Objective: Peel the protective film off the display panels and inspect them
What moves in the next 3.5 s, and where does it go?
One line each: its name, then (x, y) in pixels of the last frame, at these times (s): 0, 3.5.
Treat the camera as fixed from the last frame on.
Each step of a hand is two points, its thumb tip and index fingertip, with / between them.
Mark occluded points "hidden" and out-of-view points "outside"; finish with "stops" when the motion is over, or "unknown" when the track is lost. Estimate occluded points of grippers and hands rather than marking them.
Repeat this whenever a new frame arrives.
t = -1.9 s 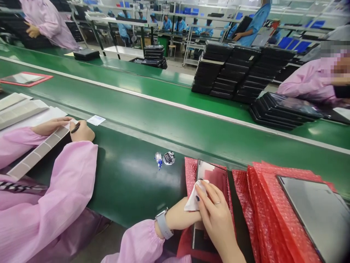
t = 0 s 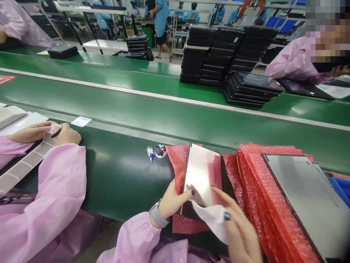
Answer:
display panel with silver back: (202, 183) (201, 195)
red bubble wrap sleeve: (191, 188) (197, 198)
left hand: (195, 193)/(192, 175) (186, 200)/(190, 202)
right hand: (223, 219)/(209, 205) (224, 208)/(242, 166)

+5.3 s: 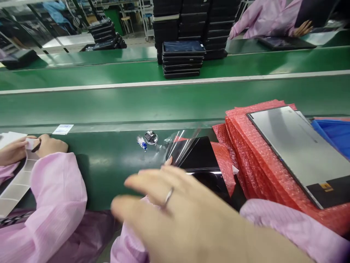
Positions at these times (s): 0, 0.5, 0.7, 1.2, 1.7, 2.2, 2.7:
red bubble wrap sleeve: hidden hidden hidden (193, 176) (198, 167) (199, 168) (197, 164)
clear protective film: hidden hidden hidden (173, 150) (166, 153) stops
right hand: (149, 227)/(111, 205) (163, 221)/(151, 198) (178, 218)/(168, 186) (218, 168)/(210, 164) (218, 185)/(207, 166) (216, 158)/(210, 158) (220, 172)/(212, 165)

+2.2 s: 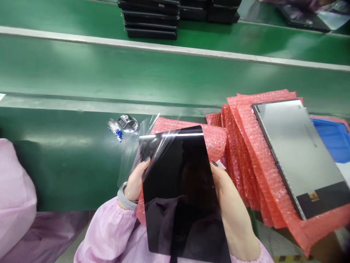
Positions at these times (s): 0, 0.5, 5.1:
display panel with silver back: (182, 191) (179, 188) (166, 151)
red bubble wrap sleeve: (183, 168) (182, 165) (175, 150)
left hand: (151, 158)/(146, 161) (153, 159)/(155, 157) (156, 150)/(169, 143)
right hand: (206, 161)/(198, 158) (208, 176)/(199, 164) (173, 177)/(159, 168)

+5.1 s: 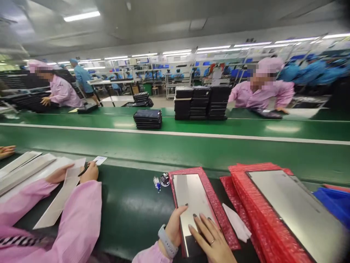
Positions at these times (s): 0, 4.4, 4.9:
display panel with silver back: (194, 210) (100, 184) (100, 184)
red bubble wrap sleeve: (201, 210) (105, 183) (105, 183)
display panel with silver back: (295, 216) (303, 226) (216, 209)
red bubble wrap sleeve: (287, 216) (297, 228) (219, 210)
left hand: (187, 207)/(195, 204) (283, 237)/(280, 214) (197, 210)/(204, 197)

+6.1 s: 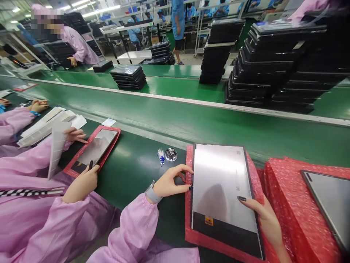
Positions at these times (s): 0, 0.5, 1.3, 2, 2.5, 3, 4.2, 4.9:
display panel with silver back: (223, 196) (222, 196) (221, 197) (222, 186) (224, 185) (220, 186) (220, 194) (219, 194)
red bubble wrap sleeve: (224, 203) (225, 206) (223, 204) (221, 192) (223, 188) (219, 189) (218, 204) (218, 204)
left hand: (189, 188)/(192, 174) (190, 181)/(193, 180) (186, 174)/(186, 174) (158, 162)/(161, 157) (180, 167)/(179, 171) (203, 200)/(212, 185) (196, 217)/(209, 200) (195, 218)/(209, 202)
right hand: (239, 196)/(240, 187) (240, 195)/(236, 182) (242, 197)/(240, 194) (240, 194)/(236, 188) (248, 192)/(241, 189) (243, 190)/(237, 183) (235, 193)/(234, 184) (234, 193)/(232, 183)

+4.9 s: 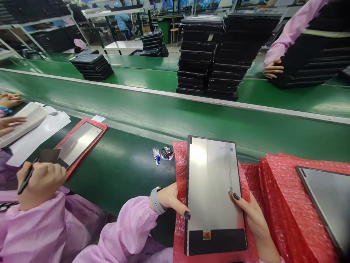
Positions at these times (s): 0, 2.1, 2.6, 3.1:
display panel with silver back: (214, 194) (205, 166) (219, 201) (220, 206)
red bubble wrap sleeve: (213, 204) (209, 167) (221, 204) (219, 213)
left hand: (190, 222)/(204, 204) (46, 160)/(49, 162) (203, 223)/(210, 209) (203, 216)/(203, 204)

